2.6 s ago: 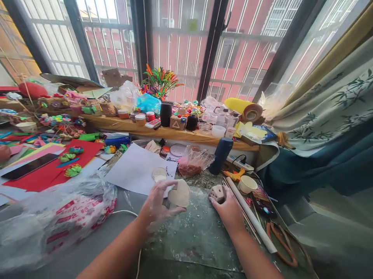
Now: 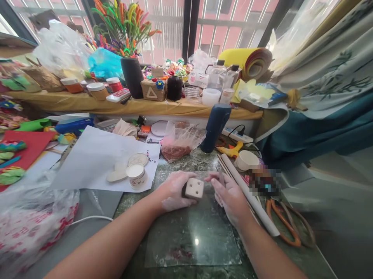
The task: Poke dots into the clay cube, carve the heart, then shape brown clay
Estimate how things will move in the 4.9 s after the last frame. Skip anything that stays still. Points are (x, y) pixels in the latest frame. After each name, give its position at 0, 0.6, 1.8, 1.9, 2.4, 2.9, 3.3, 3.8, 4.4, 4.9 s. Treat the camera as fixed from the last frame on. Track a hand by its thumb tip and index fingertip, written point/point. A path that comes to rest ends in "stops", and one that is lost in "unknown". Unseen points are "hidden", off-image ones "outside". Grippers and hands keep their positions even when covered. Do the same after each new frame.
white clay die: (194, 189) (195, 190) (191, 184) (188, 187) (188, 189) (187, 189) (191, 193) (195, 212) (191, 205) (179, 184)
gray clay sculpting tool: (222, 181) (209, 187) (216, 183) (218, 184) (225, 186) (233, 189) (219, 191) (219, 198) (212, 201) (220, 196)
left hand: (193, 207)/(197, 178) (188, 202)/(195, 179) (188, 195)/(190, 174) (187, 199)/(192, 175) (187, 205)/(192, 179) (187, 207)/(191, 180) (195, 203)/(196, 182) (202, 223)/(208, 193) (199, 222)/(206, 192) (178, 172)/(182, 172)
right hand: (210, 182)/(208, 176) (197, 201)/(198, 179) (201, 193)/(203, 175) unknown

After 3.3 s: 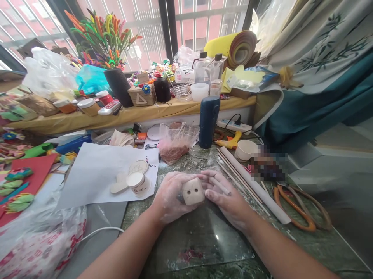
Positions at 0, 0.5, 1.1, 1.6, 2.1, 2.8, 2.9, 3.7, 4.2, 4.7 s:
white clay die: (193, 192) (198, 211) (193, 204) (179, 184) (200, 196) (197, 194) (197, 192) (198, 191) (196, 195) (199, 191)
gray clay sculpting tool: (219, 185) (218, 193) (213, 197) (222, 191) (216, 203) (211, 202) (212, 198) (213, 194) (223, 197) (221, 194)
left hand: (199, 201)/(196, 180) (207, 220)/(206, 190) (204, 220)/(205, 189) (176, 173)/(181, 172) (183, 173)/(211, 183) (198, 197)/(195, 188) (195, 193)/(192, 184) (186, 177)/(184, 192) (165, 210)/(171, 214) outside
right hand: (206, 191)/(203, 175) (208, 217)/(199, 187) (198, 215)/(198, 183) (204, 192)/(205, 178) (196, 214)/(199, 181) (194, 208)/(196, 187) (195, 206)/(198, 184) (198, 198)/(203, 180) (210, 198)/(213, 182) (205, 199)/(212, 181)

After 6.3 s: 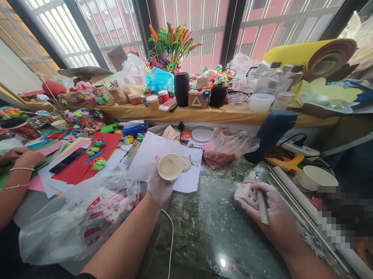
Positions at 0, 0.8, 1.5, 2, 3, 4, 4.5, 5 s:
white clay die: (248, 195) (244, 195) (243, 196) (246, 196) (175, 137) (168, 146) (152, 171) hidden
gray clay sculpting tool: (262, 207) (257, 204) (256, 203) (280, 198) (273, 196) (270, 195) (269, 197) (255, 192)
small printed paper cup: (170, 167) (180, 171) (187, 174) stops
left hand: (158, 156)/(175, 156) (170, 172)/(182, 161) (192, 178)/(193, 164) (220, 199)/(224, 187) (187, 144)/(180, 134) (175, 156)/(171, 144) (154, 181)/(156, 167) (168, 174)/(164, 162)
right hand: (240, 200)/(249, 187) (237, 201)/(244, 187) (236, 206)/(242, 186) (264, 186)/(257, 182) (259, 182)/(250, 181) (257, 184)/(248, 182) (256, 187)/(249, 184) unknown

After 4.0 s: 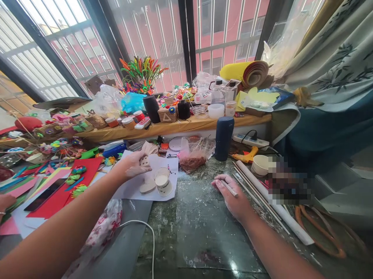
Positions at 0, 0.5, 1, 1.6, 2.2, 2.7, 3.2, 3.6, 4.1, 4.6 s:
white clay die: (144, 163) (132, 188) hidden hidden hidden hidden hidden (131, 191) stops
gray clay sculpting tool: (229, 188) (229, 190) (221, 188) (213, 186) (217, 185) (216, 185) (219, 184) (220, 184) hidden hidden
brown clay in clear plastic bag: (194, 157) (194, 157) (194, 157) (194, 157) (194, 157) (195, 157) (195, 159) (196, 161) (188, 165) (193, 164)
left hand: (151, 170)/(148, 160) (136, 197)/(137, 184) (145, 188)/(143, 178) (191, 158)/(192, 154) (186, 164)/(185, 166) (199, 161)/(192, 157) unknown

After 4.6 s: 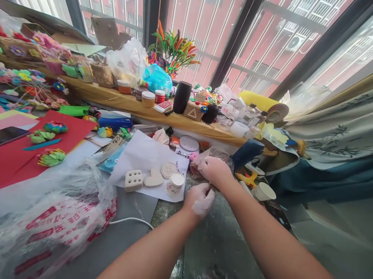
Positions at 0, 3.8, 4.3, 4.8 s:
brown clay in clear plastic bag: (210, 170) (227, 202) (224, 202) (222, 201)
left hand: (214, 191)/(214, 198) (223, 192)/(231, 186) (219, 189)/(222, 182) (217, 188)/(221, 181)
right hand: (202, 163)/(202, 169) (234, 202)/(231, 185) (232, 200)/(229, 183) (235, 202)/(232, 194)

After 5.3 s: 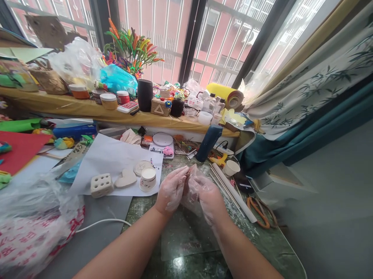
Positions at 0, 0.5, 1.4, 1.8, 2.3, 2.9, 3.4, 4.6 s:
left hand: (184, 177)/(190, 168) (183, 177)/(189, 167) (183, 176)/(185, 167) (188, 179)/(193, 178) (185, 176)/(189, 181) (182, 171)/(185, 175) (186, 171)/(187, 171) (187, 174)/(185, 168)
right hand: (189, 179)/(189, 184) (186, 180)/(183, 178) unknown

